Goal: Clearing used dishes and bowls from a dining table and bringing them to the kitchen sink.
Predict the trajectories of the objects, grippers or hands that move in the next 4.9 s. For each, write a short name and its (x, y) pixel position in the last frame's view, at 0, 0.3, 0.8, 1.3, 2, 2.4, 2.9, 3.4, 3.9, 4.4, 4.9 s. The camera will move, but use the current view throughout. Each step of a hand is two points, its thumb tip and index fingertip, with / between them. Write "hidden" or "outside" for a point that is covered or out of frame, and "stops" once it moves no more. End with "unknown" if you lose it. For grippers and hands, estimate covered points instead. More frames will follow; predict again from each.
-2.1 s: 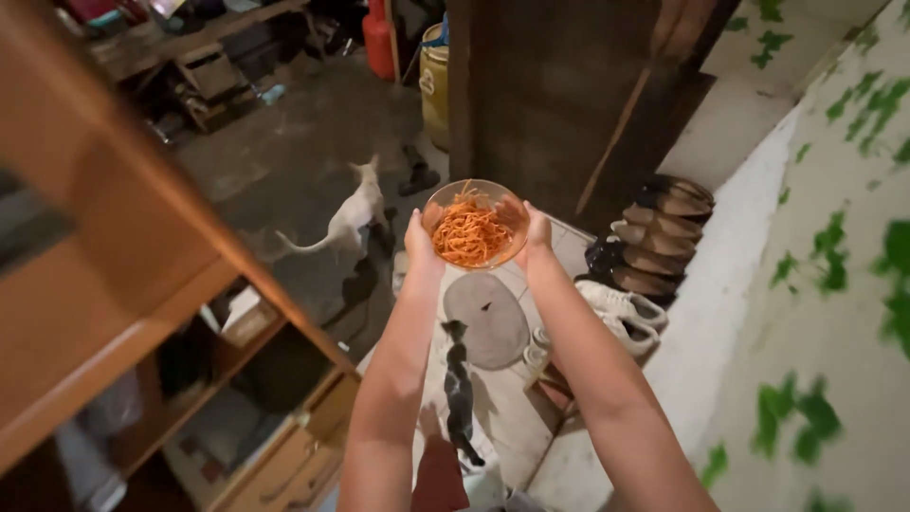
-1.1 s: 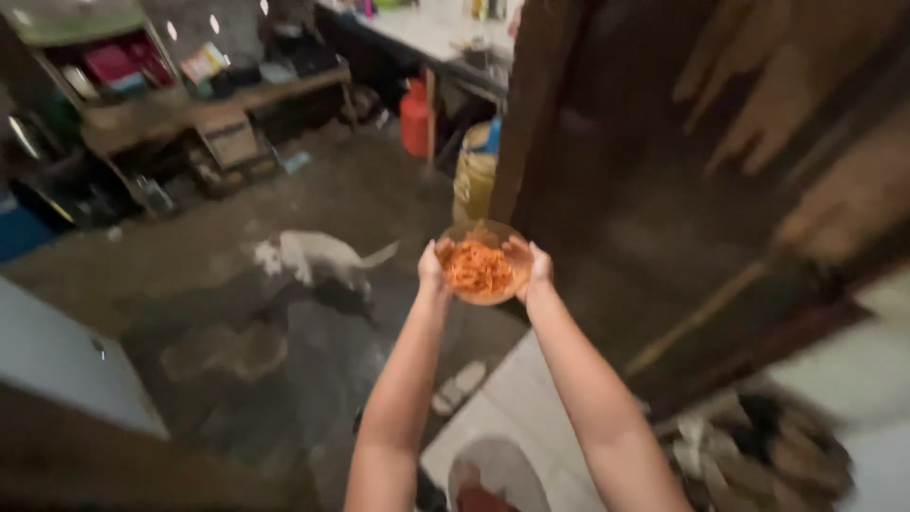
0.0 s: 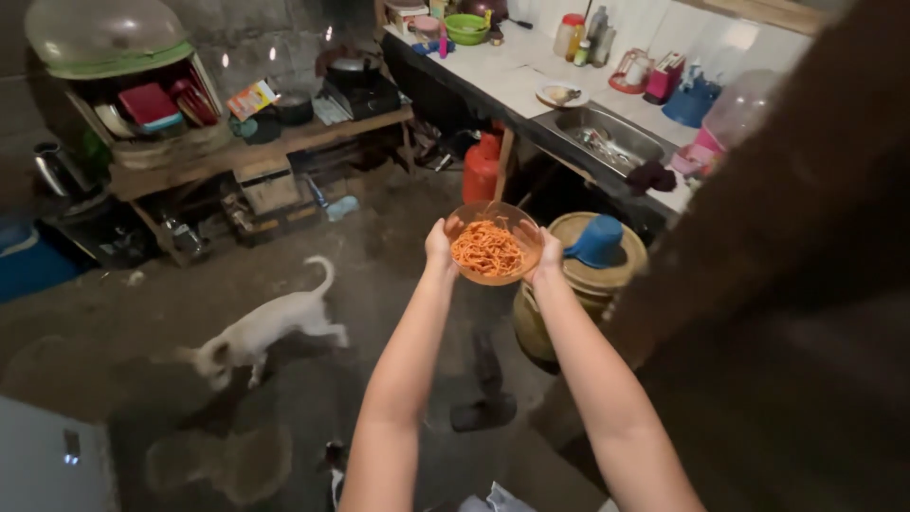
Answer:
clear bowl of spaghetti: (492, 243) (495, 226) (494, 194) (486, 142) (492, 131) (488, 143) (508, 171) (521, 178) (511, 165) (511, 165) hidden
left hand: (440, 219)/(458, 216) (447, 210)/(463, 207) (452, 185)/(465, 178) (452, 131)/(465, 129) (467, 115)/(480, 116) (467, 130)/(475, 134) (490, 155)/(497, 160) (507, 152)/(513, 157) (487, 141)/(489, 142) (543, 113)/(546, 119) (675, 188)/(689, 197)
right hand: (543, 226)/(521, 222) (538, 208)/(520, 206) (526, 175)/(512, 175) (516, 132)/(504, 130) (521, 132)/(512, 128) (518, 144)/(510, 141) (536, 170)/(526, 167) (550, 183)/(542, 183) (563, 159)/(554, 161) (592, 134)/(582, 136) (730, 232)/(728, 231)

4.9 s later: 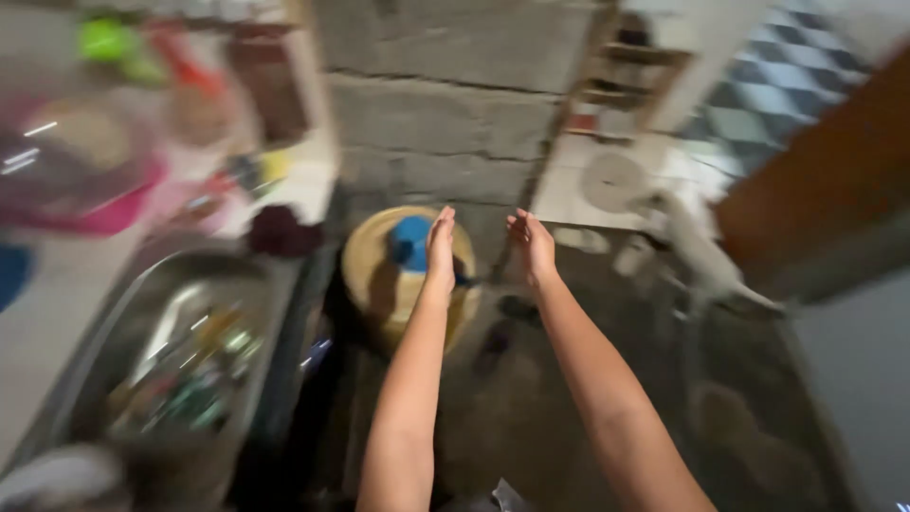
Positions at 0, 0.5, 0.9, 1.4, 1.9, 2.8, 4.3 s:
left hand: (445, 219)/(448, 207) (840, 431)/(845, 416) outside outside outside outside outside
right hand: (532, 216)/(518, 211) outside outside outside outside outside unknown

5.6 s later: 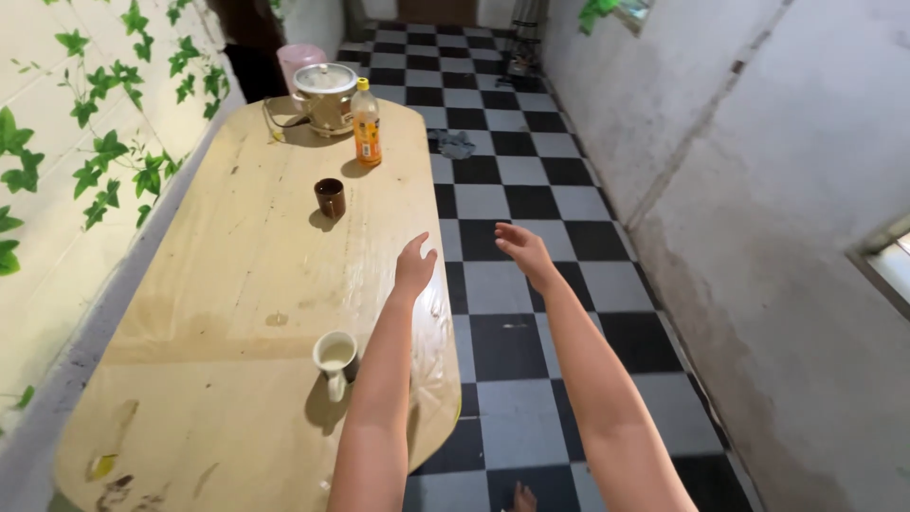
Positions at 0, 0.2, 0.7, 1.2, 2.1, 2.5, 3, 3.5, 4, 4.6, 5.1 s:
black mug with white interior: (337, 358) (337, 358) (337, 358) (337, 358) (268, 293) (270, 284) (280, 217) (279, 197) (270, 199) (257, 202) (241, 224)
brown mug: (330, 198) (330, 198) (330, 198) (330, 198) (330, 198) (330, 198) (330, 198) (274, 139) (267, 148) (262, 149) (232, 157)
left hand: (434, 250)/(426, 232) (425, 221)/(415, 207) (399, 195)/(385, 186) (325, 196)/(306, 192) (248, 303)/(256, 311) (249, 290)/(258, 291) (255, 219)/(263, 224) (252, 201)/(258, 204) (245, 202)/(249, 206) (235, 208)/(244, 215) (222, 236)/(232, 239)
right hand: (496, 240)/(497, 224) (497, 200)/(496, 188) (460, 148)/(454, 141) (370, 145)/(360, 143) (250, 202)/(237, 212) (264, 204)/(252, 214) (272, 165)/(267, 168) (276, 164)/(275, 157) (271, 161)/(276, 164) (270, 157)/(269, 162) (246, 163)/(246, 170)

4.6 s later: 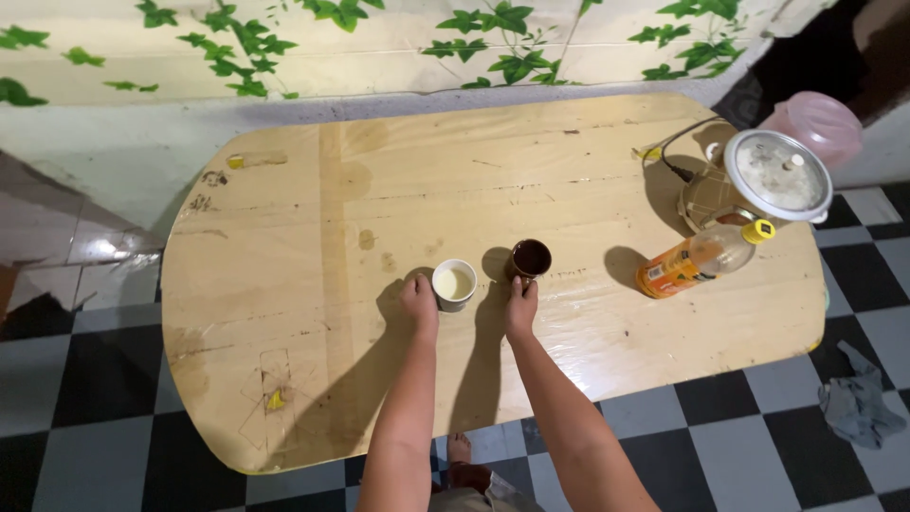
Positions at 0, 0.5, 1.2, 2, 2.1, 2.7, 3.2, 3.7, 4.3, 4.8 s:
black mug with white interior: (454, 284) (409, 286) (165, 349) outside outside outside outside outside outside outside
brown mug: (529, 262) (481, 235) (283, 250) (100, 289) (80, 285) (6, 217) outside outside outside outside
left hand: (420, 273)/(423, 281) (369, 280)/(381, 286) (105, 368)/(121, 364) outside outside outside outside outside outside outside
right hand: (517, 277)/(517, 275) (478, 263)/(476, 263) (260, 299)/(268, 306) (2, 332)/(25, 330) outside outside outside outside outside outside

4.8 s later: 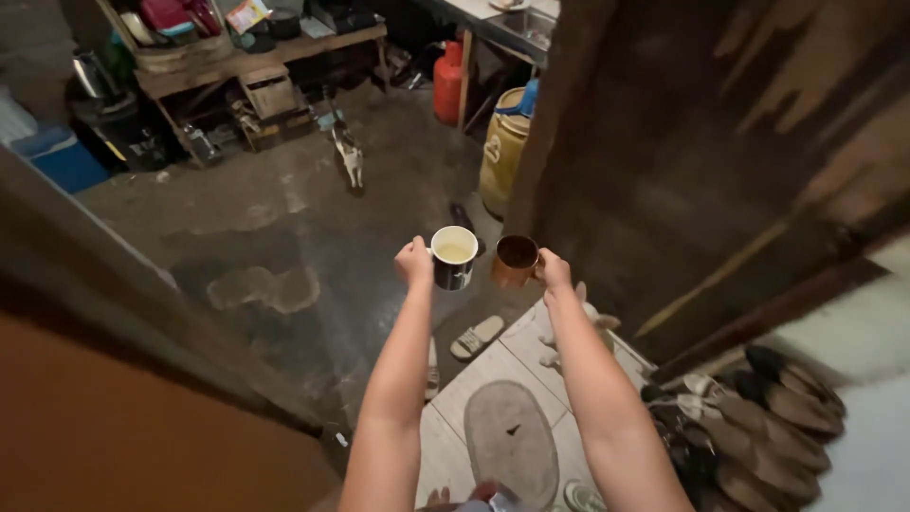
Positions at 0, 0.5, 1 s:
black mug with white interior: (454, 256) (456, 189) (434, 142)
brown mug: (515, 262) (508, 189) (483, 141)
left hand: (417, 237)/(420, 245) (423, 173)/(430, 182) (402, 128)/(412, 136)
right hand: (540, 249)/(535, 255) (529, 177)/(525, 182) (502, 126)/(499, 131)

